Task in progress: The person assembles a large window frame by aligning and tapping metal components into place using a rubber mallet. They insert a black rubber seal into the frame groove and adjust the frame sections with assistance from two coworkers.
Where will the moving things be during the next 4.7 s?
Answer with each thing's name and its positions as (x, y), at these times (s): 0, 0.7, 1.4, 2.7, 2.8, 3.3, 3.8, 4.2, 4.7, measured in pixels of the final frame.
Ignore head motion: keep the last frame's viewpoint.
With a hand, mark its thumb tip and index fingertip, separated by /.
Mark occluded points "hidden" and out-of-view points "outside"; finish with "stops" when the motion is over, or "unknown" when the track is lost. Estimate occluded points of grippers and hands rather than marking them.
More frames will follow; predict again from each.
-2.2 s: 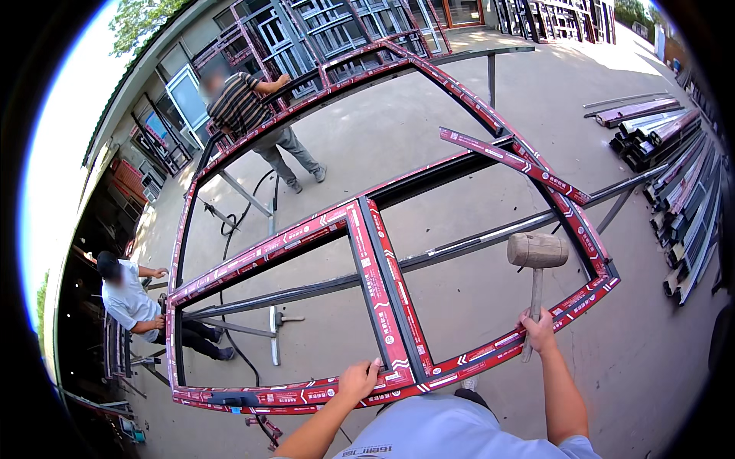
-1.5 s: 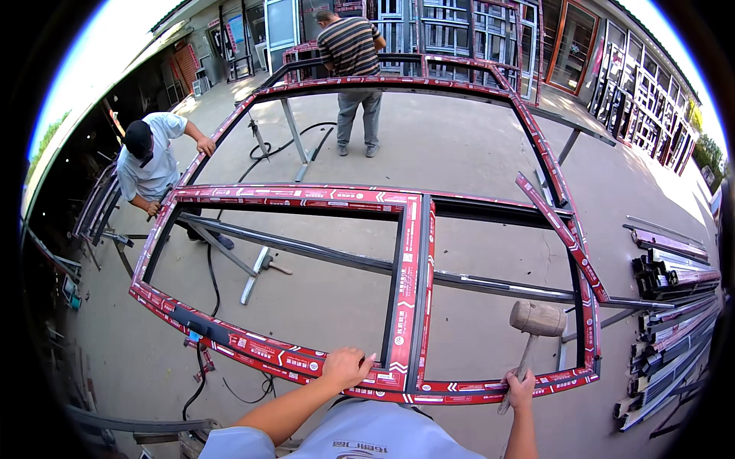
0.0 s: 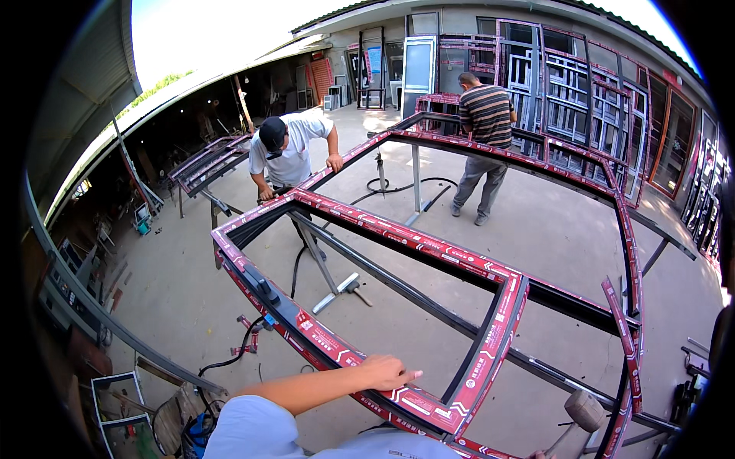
wooden-handled mallet: (581, 414) (583, 415) (576, 416) (577, 424) (578, 423) (573, 418) (583, 418) (576, 411) (460, 382)
red-taped window sash with black handle: (367, 301) (368, 292) (368, 305) (385, 288) (382, 294) (376, 295) (368, 302) (372, 303) (363, 299)
left hand: (420, 374)/(395, 382) (433, 352)/(408, 356) (414, 383)/(398, 388) (407, 369)/(383, 370) (405, 379)/(384, 380) (401, 384)/(385, 386) (411, 385)/(399, 386) (396, 402)/(396, 398) (371, 426)/(379, 412)
right hand: (537, 452)/(539, 453) (539, 450)/(540, 451) (536, 455)/(540, 455) (534, 453)/(532, 455) (535, 453)/(532, 455) (532, 452)/(531, 455) (539, 451)/(546, 451) (532, 449)/(533, 452) (428, 436)/(432, 436)

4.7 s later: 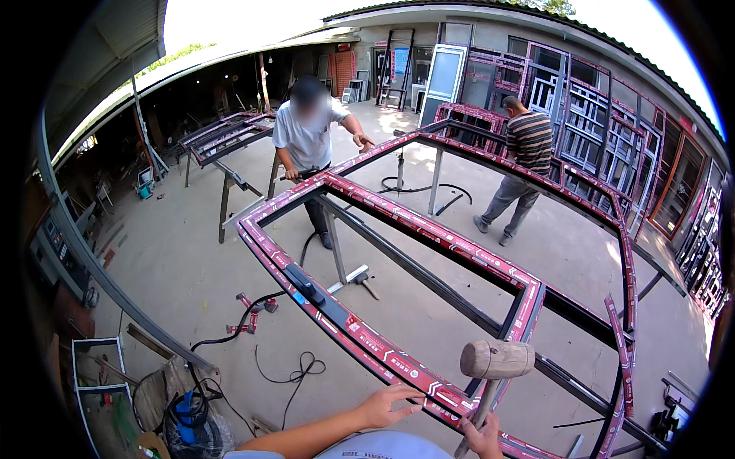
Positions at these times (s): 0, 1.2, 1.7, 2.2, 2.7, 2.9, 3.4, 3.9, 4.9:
wooden-handled mallet: (495, 369) (374, 366) (461, 376) (532, 408) (544, 370) (556, 357) stops
red-taped window sash with black handle: (388, 287) (388, 287) (388, 287) (388, 287) (398, 302) (398, 300) (397, 301) (393, 303) (400, 298)
left hand: (416, 410)/(422, 396) (378, 396)/(390, 378) (418, 405)/(426, 374) (425, 421)/(449, 389) (429, 422)/(437, 388) (428, 421)/(437, 387) (434, 424)/(442, 391) (426, 425)/(431, 397) (475, 394)/(476, 373)
right hand: (463, 420)/(465, 421) (395, 398)/(406, 394) (477, 408)/(487, 411) (521, 440)/(527, 447) (551, 396)/(556, 400) (566, 383)/(571, 383) stops

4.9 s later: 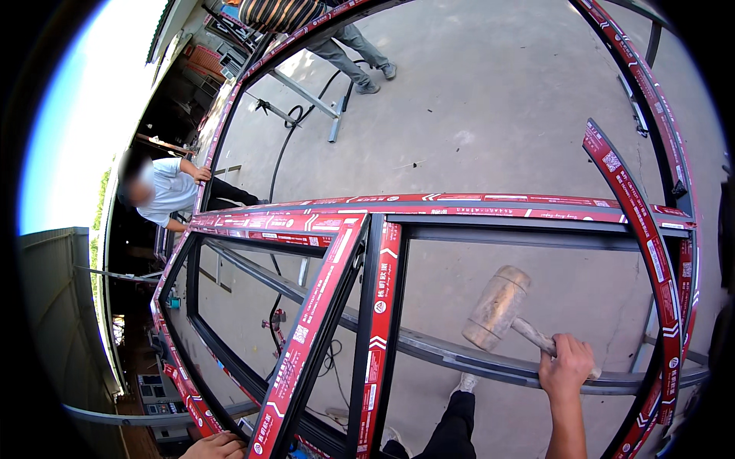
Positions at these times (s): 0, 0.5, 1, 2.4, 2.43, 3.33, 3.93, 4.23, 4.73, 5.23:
wooden-handled mallet: (506, 313) (507, 310) (511, 304) (517, 298) (519, 299) (515, 301) (517, 304) (523, 300) (523, 293) (524, 295)
red-taped window sash with black handle: (253, 327) (273, 319) (269, 324) (275, 310) (274, 310) (268, 324) (276, 313) (279, 315) (276, 310) (273, 311)
left hand: outside/(241, 455) (326, 456)/(319, 431) (306, 458)/(287, 445) (331, 441)/(314, 434) (325, 444)/(308, 437) (296, 456)/(280, 448) (343, 432)/(327, 428) (344, 430)/(329, 427) (345, 424)/(329, 425) (345, 419)/(335, 418)
right hand: (549, 352)/(555, 345) (549, 347)/(556, 343) (550, 343)/(558, 340) (557, 336)/(565, 333) (557, 336)/(565, 333) (555, 338)/(562, 335) (555, 342)/(562, 338) (558, 340)/(565, 337) (558, 332)/(565, 330) (561, 338)/(569, 338)

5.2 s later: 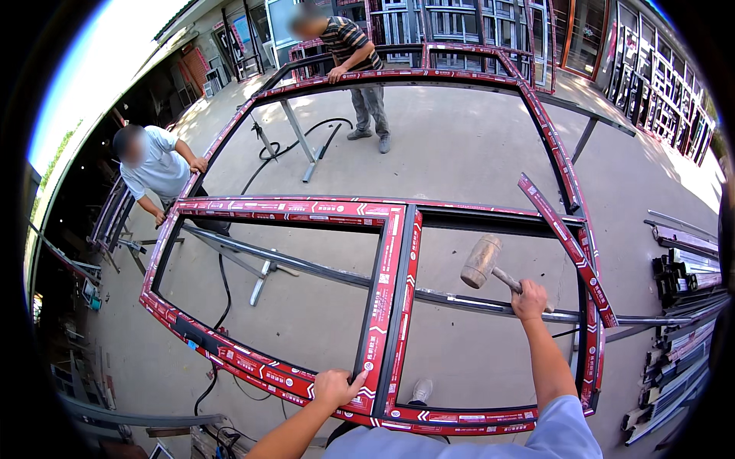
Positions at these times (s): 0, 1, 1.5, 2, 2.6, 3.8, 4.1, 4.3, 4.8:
wooden-handled mallet: (488, 265) outside outside outside outside hidden hidden hidden hidden
red-taped window sash with black handle: (270, 296) (249, 291) (213, 276) (265, 285) (293, 299) (273, 295) (286, 311) (286, 312) (265, 307)
left hand: (366, 374)/(347, 385) (326, 369)/(312, 366) (266, 274)/(254, 291) (336, 372)/(321, 367) (328, 365)/(314, 366) (325, 364)/(314, 371) (326, 367)/(316, 375) stops
right hand: (515, 289)/(521, 287) outside outside outside outside (546, 393)/(549, 385) (534, 390)/(532, 394) (535, 387)/(532, 395) (534, 383)/(533, 391)

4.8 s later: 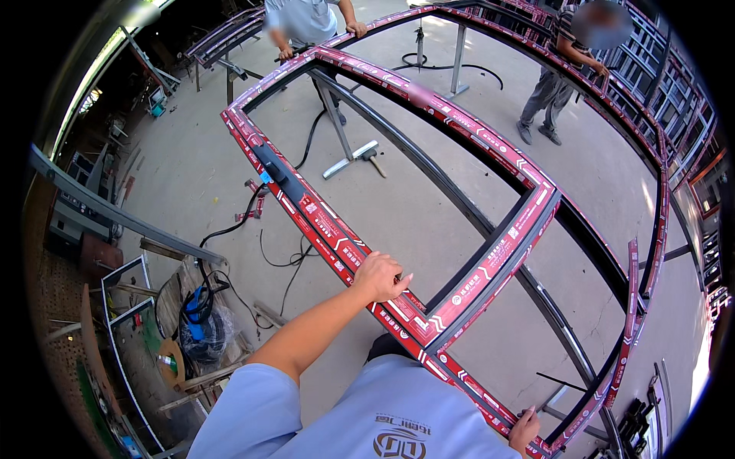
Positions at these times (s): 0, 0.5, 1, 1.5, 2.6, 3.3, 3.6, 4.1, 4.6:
red-taped window sash with black handle: (388, 184) (386, 167) (393, 167) (421, 172) (268, 50) stops
left hand: (411, 276)/(393, 280) (415, 276)/(398, 279) (412, 275)/(395, 277) (401, 271)/(387, 272) (268, 349)/(266, 351) (249, 310)/(259, 319) (229, 304)/(242, 312) (184, 216)/(189, 224) (190, 209)/(193, 216)
right hand: (533, 408)/(523, 415) (529, 401)/(524, 406) (527, 407)/(522, 413) (525, 411)/(523, 412) (422, 307)/(420, 302) (259, 198)/(261, 211) (201, 192)/(201, 203) (199, 177)/(204, 183) (206, 117)/(209, 118)

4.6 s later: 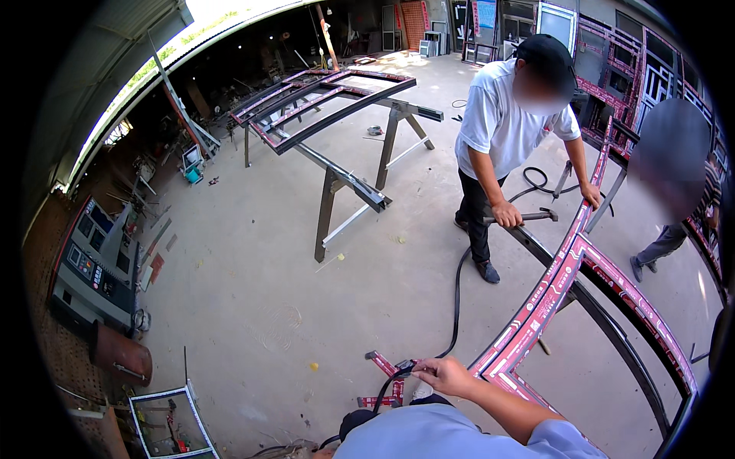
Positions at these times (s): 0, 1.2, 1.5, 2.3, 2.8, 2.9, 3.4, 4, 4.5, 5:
red-taped window sash with black handle: (597, 361) (597, 361) (597, 361) (597, 361) (597, 361) (597, 361) (597, 361) (597, 361) (597, 361) (587, 406)
left hand: (334, 450)/(333, 451) (343, 185)/(346, 180) (342, 185)/(345, 181) (345, 185)/(345, 187) (347, 185)/(347, 181) (347, 185)/(347, 181) (346, 185)/(344, 183) (376, 177)/(377, 176) (440, 215)/(431, 215) (518, 251)/(513, 250)
right hand: (416, 375)/(416, 372) (419, 303)/(425, 312) (392, 315)/(396, 324) (391, 347)/(393, 354) (486, 337)/(486, 344) (467, 315)/(470, 323) (394, 300)/(398, 309) (398, 323)/(401, 330) (483, 346)/(489, 349) (507, 382)/(510, 387)

